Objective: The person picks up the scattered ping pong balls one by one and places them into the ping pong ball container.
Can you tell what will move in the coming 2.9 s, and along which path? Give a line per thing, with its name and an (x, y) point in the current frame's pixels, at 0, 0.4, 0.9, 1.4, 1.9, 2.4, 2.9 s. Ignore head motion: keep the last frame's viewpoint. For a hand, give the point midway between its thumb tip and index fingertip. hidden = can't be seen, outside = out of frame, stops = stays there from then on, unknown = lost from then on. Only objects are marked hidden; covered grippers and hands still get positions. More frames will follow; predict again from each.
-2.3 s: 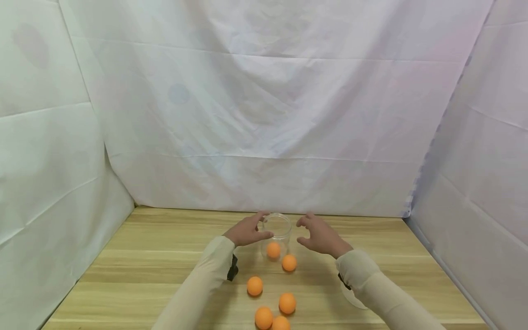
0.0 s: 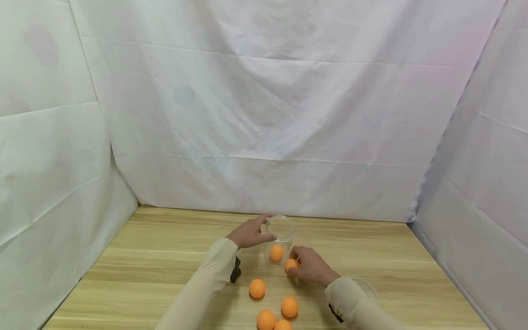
orange ping pong ball: (291, 267) (294, 264) (301, 249) (304, 235) (304, 225) (297, 222) (285, 226)
right hand: (290, 270) (293, 266) (301, 251) (303, 237) (304, 228) (295, 224) (284, 228)

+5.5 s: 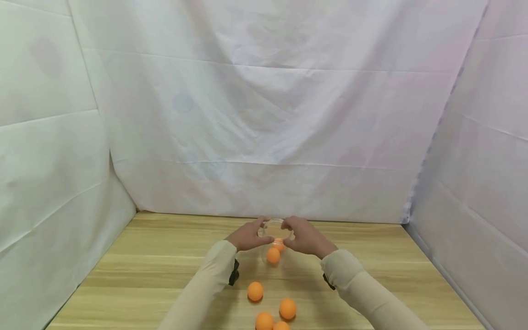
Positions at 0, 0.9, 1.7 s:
right hand: (283, 238) (289, 254) (286, 284)

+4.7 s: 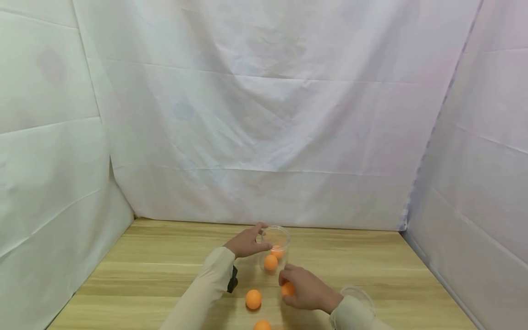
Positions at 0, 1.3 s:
orange ping pong ball: (288, 291) (287, 241)
right hand: (283, 296) (283, 246)

